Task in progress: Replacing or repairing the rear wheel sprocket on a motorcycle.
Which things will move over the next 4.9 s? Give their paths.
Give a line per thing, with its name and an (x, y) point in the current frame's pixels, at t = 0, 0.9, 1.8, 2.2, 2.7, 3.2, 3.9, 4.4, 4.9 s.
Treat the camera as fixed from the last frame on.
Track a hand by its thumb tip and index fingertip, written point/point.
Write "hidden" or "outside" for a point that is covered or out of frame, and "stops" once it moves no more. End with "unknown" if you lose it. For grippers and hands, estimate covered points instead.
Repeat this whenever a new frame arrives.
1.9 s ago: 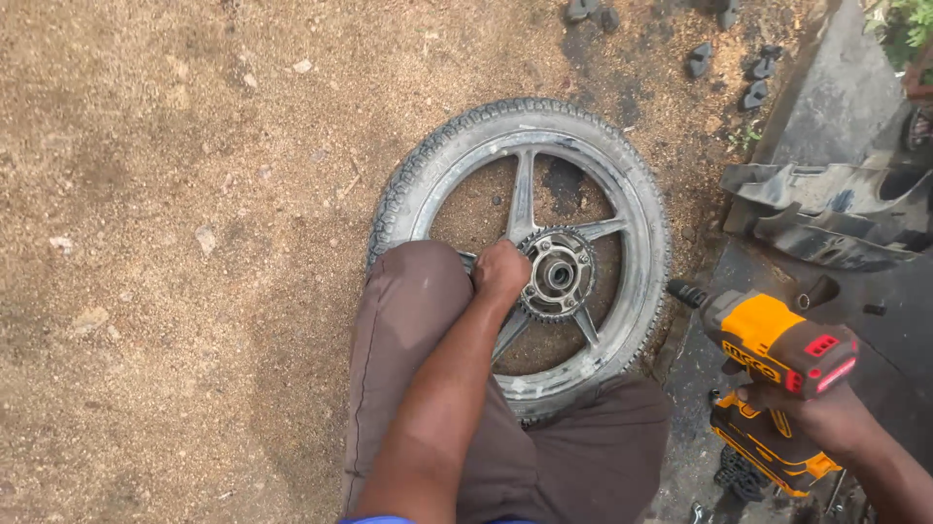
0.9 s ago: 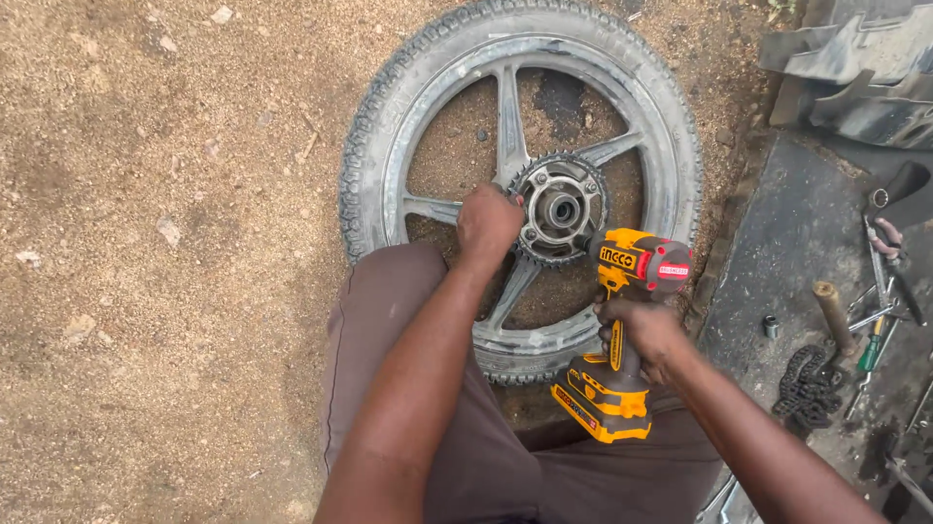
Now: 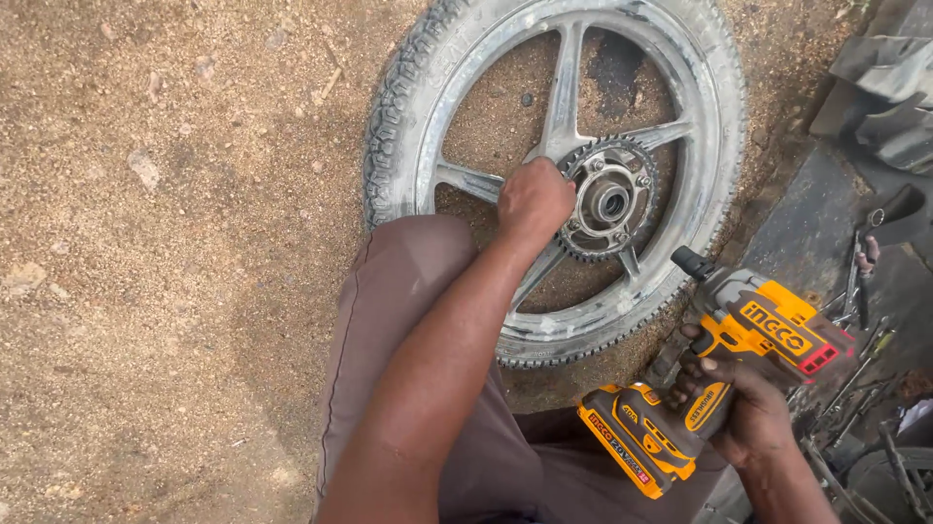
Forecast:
yellow cordless impact wrench: (722, 371) (608, 272) (678, 327) (611, 334) (604, 328) (620, 323) (694, 372) (602, 330) (570, 337)
left hand: (572, 189)/(553, 188) (549, 189)/(546, 188) (552, 192)/(549, 190) (546, 188)/(538, 181) (548, 192)/(543, 187) (547, 196)/(540, 190) (538, 187)/(536, 184) (542, 195)/(534, 189) (538, 197)/(532, 195)
right hand: (706, 367)/(683, 333) (591, 253)/(587, 248) (654, 315)/(644, 288) (586, 333)/(586, 313) (587, 321)/(580, 306) (593, 320)/(602, 299) (665, 367)/(655, 333) (576, 325)/(575, 305) (551, 325)/(552, 320)

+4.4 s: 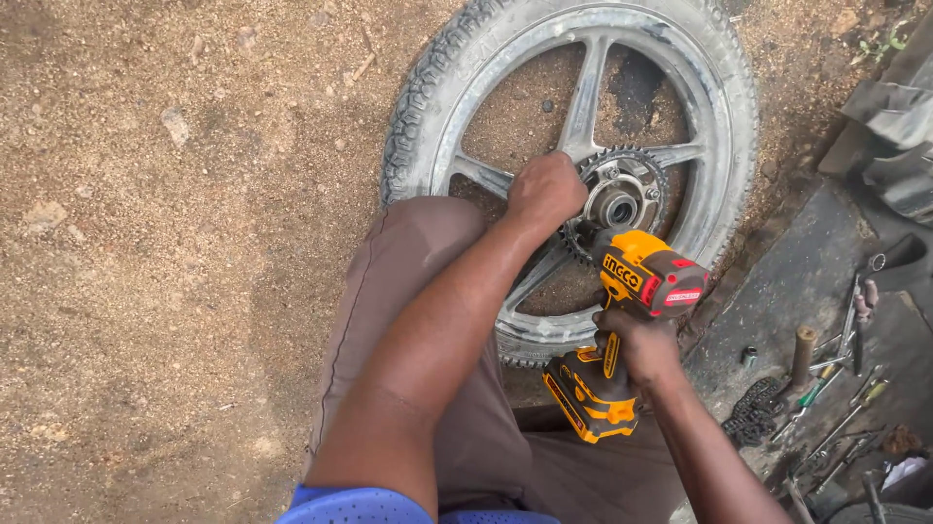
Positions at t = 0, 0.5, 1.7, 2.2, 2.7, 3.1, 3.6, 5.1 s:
yellow cordless impact wrench: (627, 323) (595, 329) (697, 294) (733, 316) (661, 272) (684, 323) (654, 360) outside
left hand: (573, 183)/(564, 177) (569, 185)/(562, 183) (569, 196)/(556, 185) (562, 193)/(551, 186) (561, 195)/(553, 192) (570, 189)/(560, 184) (582, 194)/(572, 186) (663, 375)/(637, 356)
right hand: (601, 316)/(600, 297) (576, 315)/(577, 310) (683, 272)/(678, 270) (698, 300)/(699, 272) (635, 265)/(633, 256) (660, 306)/(660, 289) (653, 340)/(644, 333) (642, 376)/(645, 346)

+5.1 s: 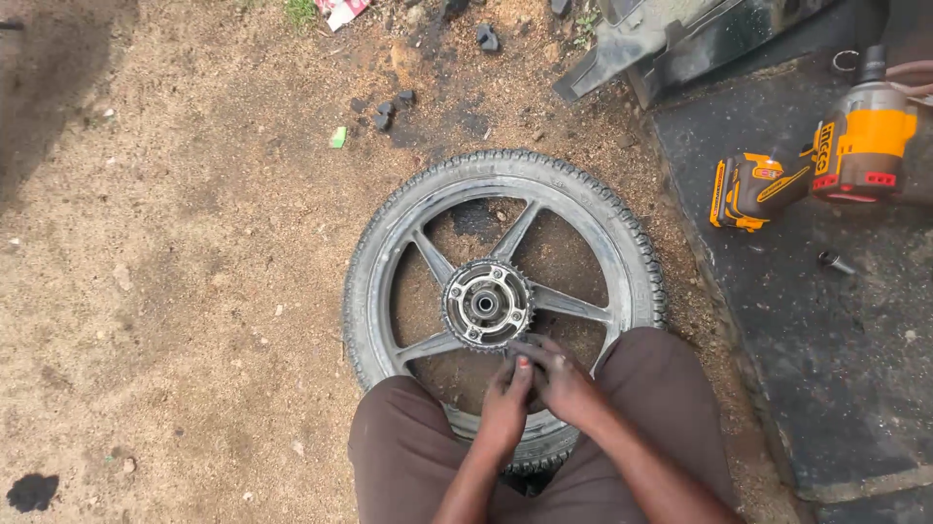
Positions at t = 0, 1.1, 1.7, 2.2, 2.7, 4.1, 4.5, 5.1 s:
dark cleaning rag: (520, 354) hidden hidden hidden hidden (443, 335) hidden hidden
left hand: (511, 355)/(519, 353) (472, 321)/(468, 312) (465, 330)/(451, 336) (468, 323)/(451, 315) (462, 332)/(451, 319) (471, 332)/(475, 334) (472, 369)/(449, 357) (474, 366)/(454, 357)
right hand: (525, 365)/(515, 342) (535, 321)/(547, 301) (529, 350)/(530, 329) (515, 356)/(524, 347) (512, 363)/(513, 343) (519, 360)/(511, 336) (502, 349)/(513, 330) (510, 317)/(512, 310)

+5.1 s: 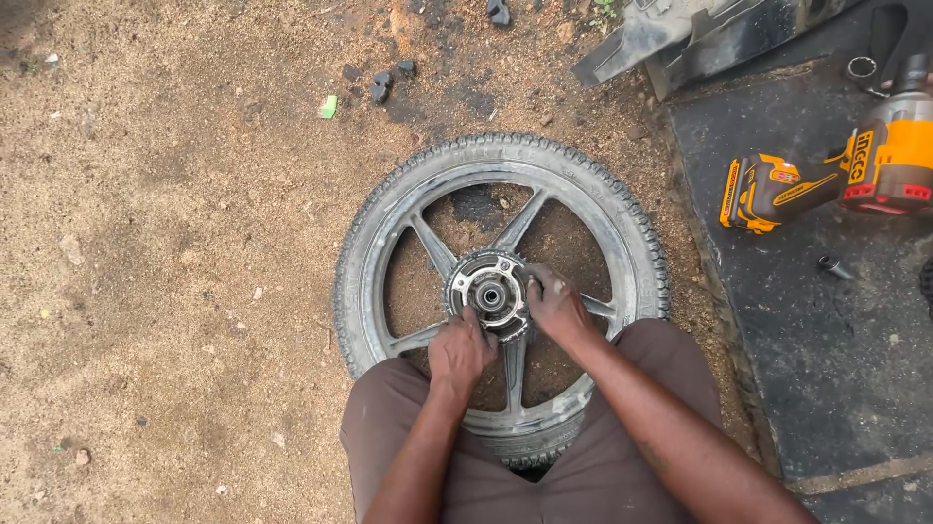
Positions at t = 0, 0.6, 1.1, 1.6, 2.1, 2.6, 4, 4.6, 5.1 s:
yellow cordless impact wrench: (838, 175) (838, 175) (838, 175) (838, 175) (838, 175) (838, 175) (838, 175) (916, 226) (919, 169)
dark cleaning rag: hidden hidden (480, 330) (479, 328) (469, 317) (483, 312) (518, 327) (448, 360) (672, 267)
left hand: (488, 330)/(466, 321) (505, 336)/(485, 331) (475, 315)/(482, 316) (468, 307)/(482, 314) (447, 293)/(466, 307) (469, 298)/(484, 301) (525, 322)/(507, 300) (436, 357)/(456, 360) (678, 271)/(659, 247)
right hand: (526, 282)/(527, 274) (534, 275)/(531, 265) (540, 277)/(538, 266) (490, 336)/(490, 312) (532, 270)/(543, 267) (532, 270)/(550, 272) (803, 336)/(818, 323) (864, 244)/(881, 222) (755, 311)/(644, 276)

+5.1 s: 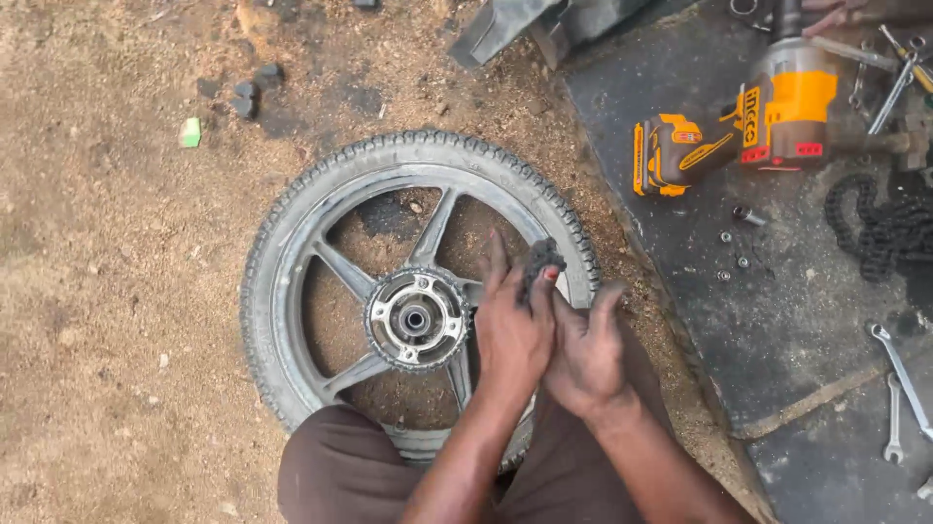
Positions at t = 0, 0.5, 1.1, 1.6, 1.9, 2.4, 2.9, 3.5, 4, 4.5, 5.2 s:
yellow cordless impact wrench: (736, 128) (736, 128) (680, 196) (447, 291) (456, 293) (453, 292) (466, 298) (814, 77) (763, 100) (734, 114) (734, 114)
dark cleaning rag: (539, 269) (491, 324) (343, 385) (338, 364) (319, 369) (323, 369) (326, 363) (357, 382) (362, 383) (363, 369) (374, 387)
small steel nut: (423, 284) (423, 284) (423, 284) (423, 284) (423, 284) (423, 284) (423, 284) (423, 284) (423, 284) (432, 287) (691, 239)
left hand: (541, 275)/(528, 248) (489, 344)/(489, 306) (344, 382)/(341, 367) (339, 369)/(342, 354) (319, 375)/(326, 360) (320, 372)/(324, 358) (321, 370)/(330, 352) (344, 377)/(369, 381) (346, 376)/(362, 375) (353, 371)/(367, 371) (355, 384)/(374, 381)
right hand: (627, 299)/(522, 280) (572, 348)/(517, 361) (723, 147)/(721, 133) (508, 298)/(503, 276) (517, 292)/(513, 266) (512, 294)/(512, 266) (532, 301)/(515, 269) (793, 85)/(804, 76) (731, 125)/(776, 85) (448, 299)/(434, 288) (694, 241)/(701, 226)

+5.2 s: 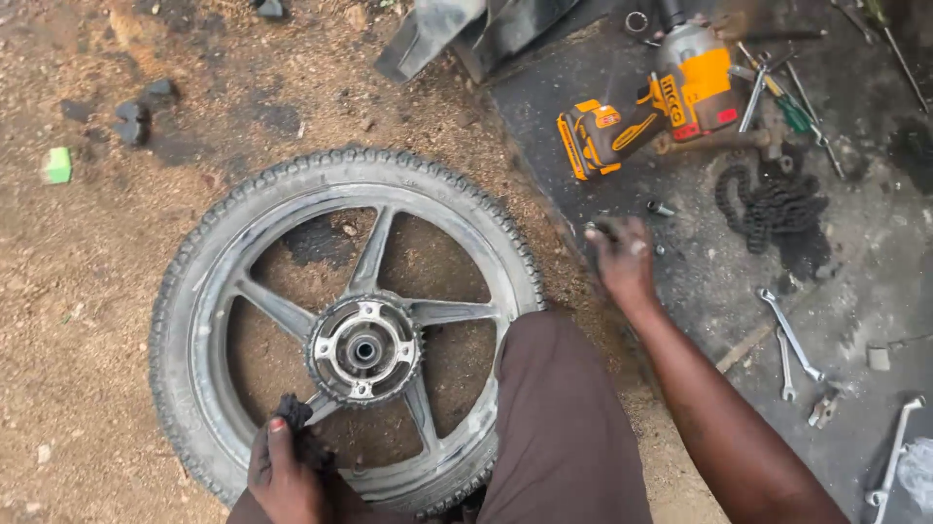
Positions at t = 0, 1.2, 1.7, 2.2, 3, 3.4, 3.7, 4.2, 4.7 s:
toothed metal rear sprocket: (364, 348) (364, 348) (355, 341) (351, 356) (325, 341) (322, 345) (327, 351) (312, 334) (313, 336)
dark cleaning rag: (297, 422) (424, 288) (416, 305) (429, 342) (423, 270) (360, 315) (261, 327) (336, 270) (294, 390)
small steel nut: (592, 233) (620, 241) stops
left hand: (275, 424)/(296, 416) (264, 378)/(271, 373) (301, 362)/(307, 361) (267, 372)/(281, 365) (264, 375)/(275, 371) (268, 373)/(278, 368) (273, 370)/(282, 366) (268, 360)/(280, 360) (265, 363)/(275, 364)
right hand: (595, 234)/(599, 220) (411, 286)/(423, 257) (394, 303)/(400, 304) (396, 316)/(389, 319) (405, 272)/(419, 249) (358, 313)/(354, 291) (298, 315)/(269, 333) (341, 272)/(345, 255) (326, 385)/(296, 389)

